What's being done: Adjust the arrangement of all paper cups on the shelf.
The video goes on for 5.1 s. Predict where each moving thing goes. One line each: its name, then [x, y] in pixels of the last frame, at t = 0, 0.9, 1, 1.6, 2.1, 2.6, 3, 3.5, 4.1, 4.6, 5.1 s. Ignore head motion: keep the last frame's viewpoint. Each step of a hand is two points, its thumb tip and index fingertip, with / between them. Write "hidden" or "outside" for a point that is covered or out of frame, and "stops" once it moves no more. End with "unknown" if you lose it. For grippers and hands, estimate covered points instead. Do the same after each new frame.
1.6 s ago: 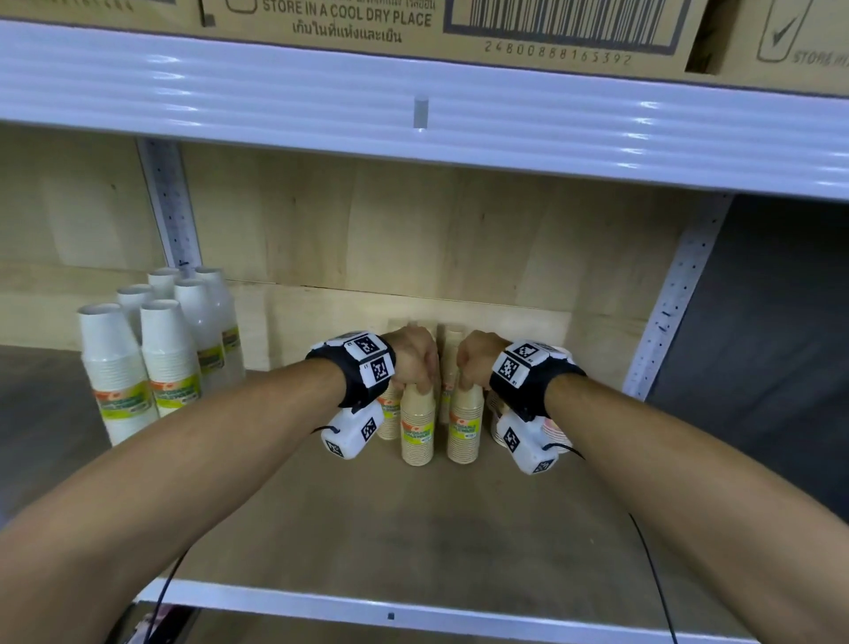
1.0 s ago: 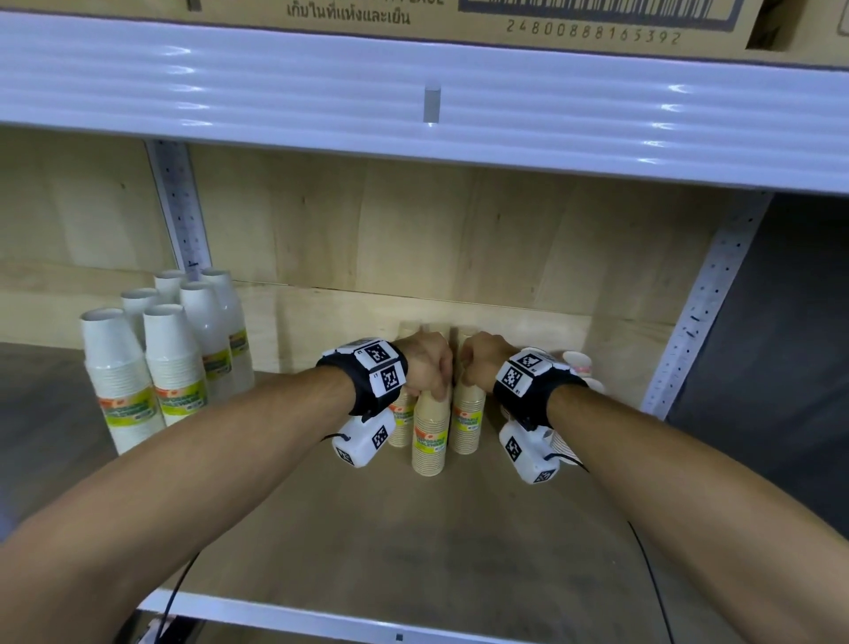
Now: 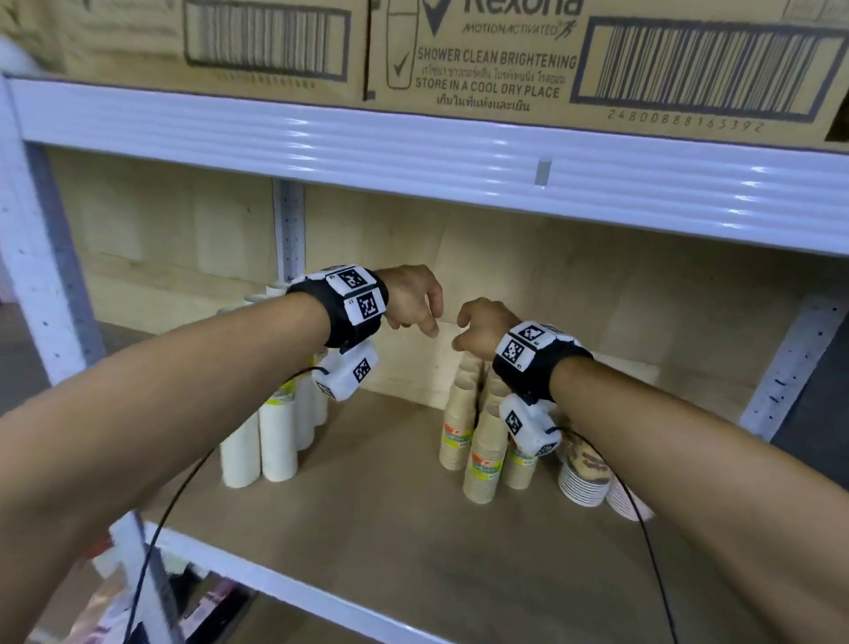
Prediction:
white paper cup stack: [240, 445] [229, 403] [229, 403] [238, 406] [324, 388] [385, 351] [395, 338] [394, 337] [395, 291] stops
white paper cup stack: [279, 428] [269, 400] [269, 400] [279, 402] [363, 385] [417, 352] [423, 342] [419, 341] [414, 350] stops
white paper cup stack: [304, 412] [304, 412] [304, 412] [304, 412] [304, 412] [304, 412] [304, 412] [304, 412] [304, 412] [304, 412] [293, 371]
left hand: [439, 334]/[439, 318] [244, 320]/[245, 303] [244, 325]/[245, 304] [253, 334]/[256, 315] [335, 314]/[333, 295] [391, 303]/[395, 286] [401, 297]/[407, 282] [402, 289]/[409, 277] [380, 250]/[376, 240] [299, 263]/[297, 251] [270, 308]/[265, 297]
right hand: [454, 345]/[461, 328] [255, 317]/[272, 316] [250, 328]/[270, 318] [271, 337]/[282, 313] [353, 325]/[371, 313] [413, 313]/[426, 296] [423, 307]/[437, 289] [421, 300]/[426, 288] [394, 271]/[401, 259] [290, 278]/[305, 268] [283, 310]/[295, 292]

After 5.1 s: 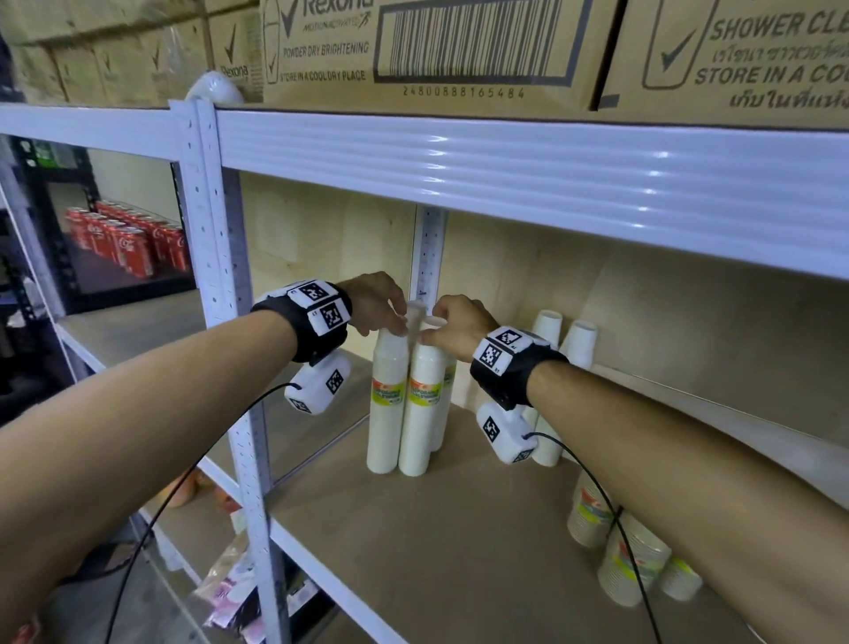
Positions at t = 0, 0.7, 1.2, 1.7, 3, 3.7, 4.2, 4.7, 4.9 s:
white paper cup stack: [387, 400] [404, 404] [482, 398] [522, 391] [493, 413] stops
white paper cup stack: [422, 401] [439, 408] [520, 405] [558, 401] [530, 421] stops
white paper cup stack: [413, 316] [413, 316] [413, 316] [413, 316] [413, 316] [407, 374] [406, 373] [423, 381] [448, 393]
white paper cup stack: [444, 392] [444, 392] [444, 392] [444, 392] [444, 392] [428, 369] [428, 368] [445, 389] [474, 410]
left hand: [407, 331]/[402, 317] [420, 342]/[425, 326] [502, 339]/[511, 320] [540, 343]/[552, 324] [521, 292]/[528, 272] [427, 308]/[419, 282] [428, 326]/[422, 300] [447, 331]/[444, 313] [473, 339]/[470, 322]
right hand: [419, 334]/[432, 314] [437, 342]/[452, 323] [519, 340]/[541, 323] [558, 349]/[581, 332] [529, 291]/[554, 276] [435, 318]/[458, 283] [437, 331]/[444, 304] [454, 341]/[469, 319] [475, 350]/[496, 331]

